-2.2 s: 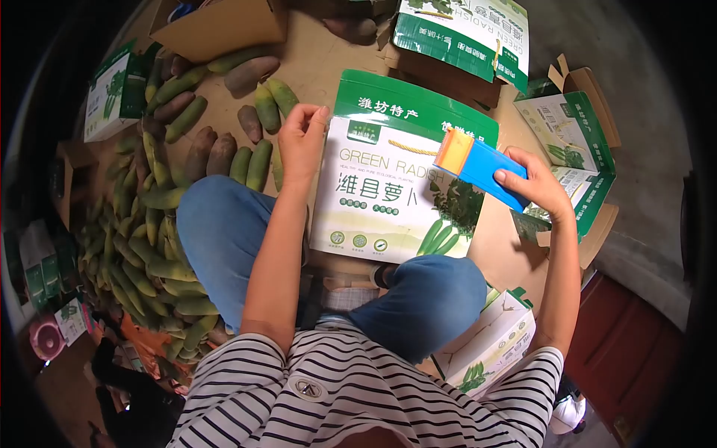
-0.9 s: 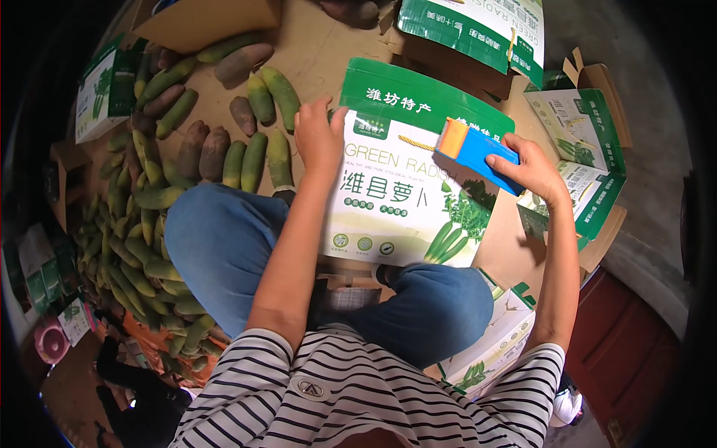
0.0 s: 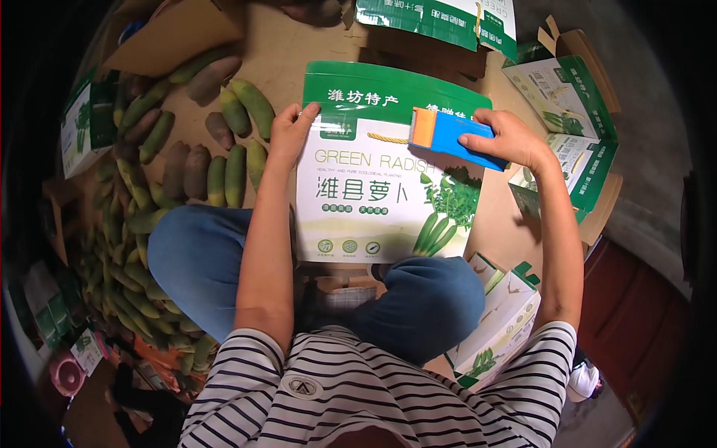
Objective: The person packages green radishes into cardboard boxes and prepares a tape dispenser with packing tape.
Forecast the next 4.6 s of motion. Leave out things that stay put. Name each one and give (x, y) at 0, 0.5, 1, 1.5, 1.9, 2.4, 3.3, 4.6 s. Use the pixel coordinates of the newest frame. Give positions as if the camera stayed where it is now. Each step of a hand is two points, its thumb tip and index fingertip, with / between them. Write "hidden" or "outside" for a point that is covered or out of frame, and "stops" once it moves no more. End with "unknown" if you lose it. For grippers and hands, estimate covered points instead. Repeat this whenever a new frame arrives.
green and white radish cardboard box: (389, 166) (392, 168) (391, 169) (393, 168) (393, 175) (395, 171) (397, 173) (405, 172)
blue and orange tape dispenser: (457, 137) (485, 142) (477, 136) (476, 133) (479, 136) (478, 133) (500, 141) (535, 164)
left hand: (316, 105)/(308, 125) (313, 106)/(306, 125) (312, 105)/(306, 125) (418, 108)/(421, 93) (419, 123)/(417, 99) (428, 152)/(427, 118) (415, 158)/(405, 116) (416, 158)/(409, 114)
right hand: (463, 141)/(482, 139) (494, 146)/(504, 146) (477, 136)/(492, 134) (476, 134)/(493, 133) (476, 136)/(491, 133) (474, 134)/(489, 130) (496, 140)/(511, 140) (532, 162)/(545, 158)

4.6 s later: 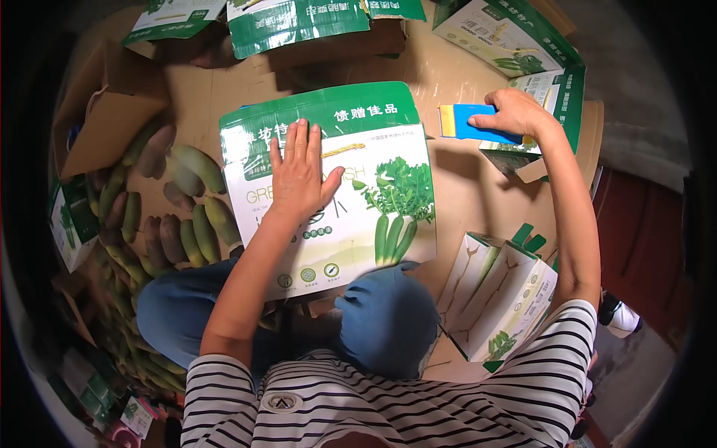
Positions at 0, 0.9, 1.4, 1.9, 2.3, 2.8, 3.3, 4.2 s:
green and white radish cardboard box: (330, 188) (339, 173) (344, 178) (360, 170) (382, 184) (398, 211) (409, 215) (397, 208)
blue and orange tape dispenser: (479, 123) (475, 130) (477, 147) (443, 205) (447, 212) stops
left hand: (339, 168)/(313, 127) (435, 136)/(433, 124) (433, 128)/(423, 119) (432, 118)/(421, 115) (424, 151)/(414, 147) (415, 174)/(410, 160) (413, 188)/(424, 176) (418, 177)/(438, 131)
right hand: (474, 122)/(493, 111) (465, 126)/(490, 123) (471, 141)/(488, 141) (433, 213)/(445, 212) (420, 171)/(435, 157) (415, 187)/(427, 167) (422, 204)/(424, 191) (426, 198)/(427, 189)

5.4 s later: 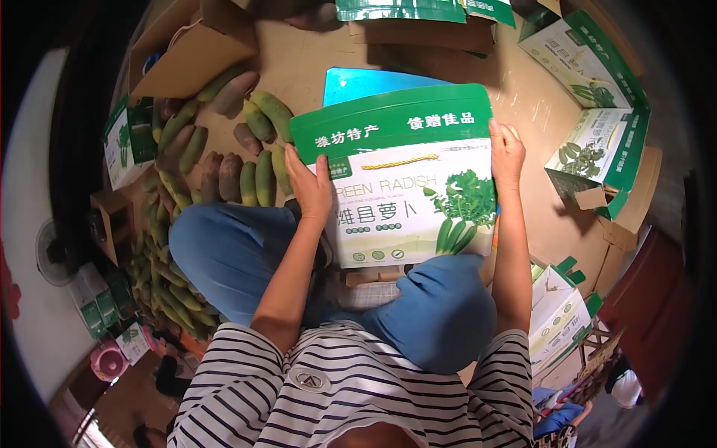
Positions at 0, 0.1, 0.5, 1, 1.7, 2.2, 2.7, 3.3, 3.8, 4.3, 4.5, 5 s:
left hand: (325, 158)/(292, 146) (319, 155)/(297, 147) (301, 154)/(312, 151) (299, 157)/(304, 158) (304, 146)/(322, 146) (323, 140)/(329, 138) (313, 139)/(331, 140) (314, 141)/(330, 143) (314, 140)/(329, 145) (327, 140)/(332, 143) (326, 139)/(332, 142) (311, 137)/(330, 144)
right hand: (492, 121)/(492, 131) (495, 120)/(494, 132) (500, 121)/(498, 131) (499, 121)/(497, 131) (493, 118)/(504, 108) (328, 135)/(317, 104) (325, 135)/(314, 104) (494, 104)/(514, 86) (461, 97)/(474, 70) (443, 117)/(491, 91) (466, 124)/(518, 110) (501, 113)/(500, 118)

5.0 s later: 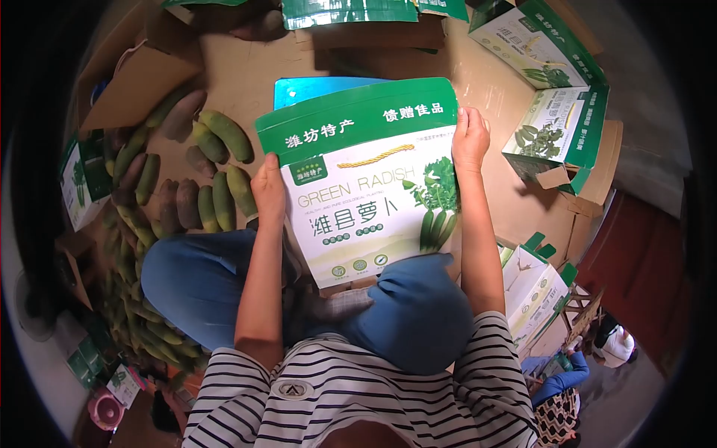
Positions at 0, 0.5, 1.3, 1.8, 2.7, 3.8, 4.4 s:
green and white radish cardboard box: (364, 183) (366, 183) (372, 180) (374, 176) (388, 175) (419, 129) (405, 111)
left hand: (269, 156)/(289, 160) (294, 159)/(286, 170) (248, 165)/(272, 142) (283, 162)/(294, 165) (276, 160)/(293, 161) (276, 205)/(294, 185) (277, 193)/(279, 180)
right hand: (460, 109)/(459, 114) (420, 123)/(466, 104) (256, 163)/(240, 129) (400, 109)/(414, 78) (472, 113)/(458, 108) (546, 199)/(523, 181) (518, 185)/(517, 178)

